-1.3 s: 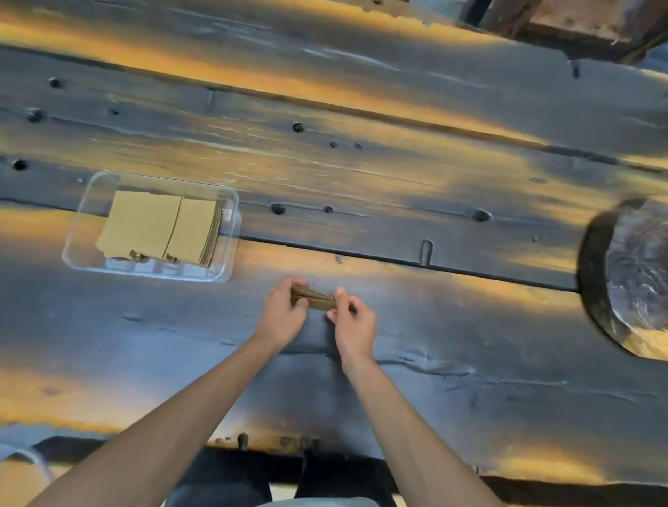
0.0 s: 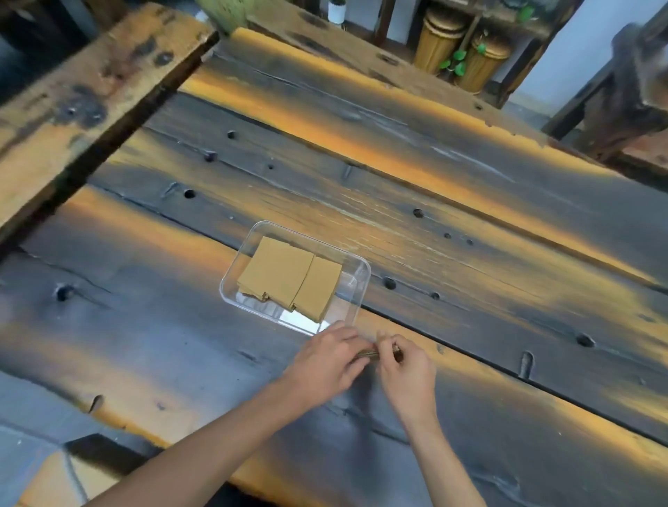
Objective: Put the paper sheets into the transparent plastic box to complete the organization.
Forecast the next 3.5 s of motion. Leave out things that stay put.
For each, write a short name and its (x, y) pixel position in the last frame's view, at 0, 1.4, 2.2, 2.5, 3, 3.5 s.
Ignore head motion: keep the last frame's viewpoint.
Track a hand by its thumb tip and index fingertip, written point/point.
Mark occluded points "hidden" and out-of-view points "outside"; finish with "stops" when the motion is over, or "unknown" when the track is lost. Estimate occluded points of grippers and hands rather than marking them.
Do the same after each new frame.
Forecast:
small stack of brown paper sheets: (374, 353) (291, 259) (292, 266) (292, 271) stops
left hand: (366, 356)/(371, 350) (261, 260)/(259, 232) (269, 295)/(282, 264) (269, 294)/(273, 264) (269, 293)/(283, 266) (279, 280)/(292, 256)
right hand: (384, 335)/(379, 363) (277, 260)/(280, 272) (281, 297)/(284, 270) (278, 300)/(286, 285) (309, 289)/(340, 275) (311, 287)/(332, 271)

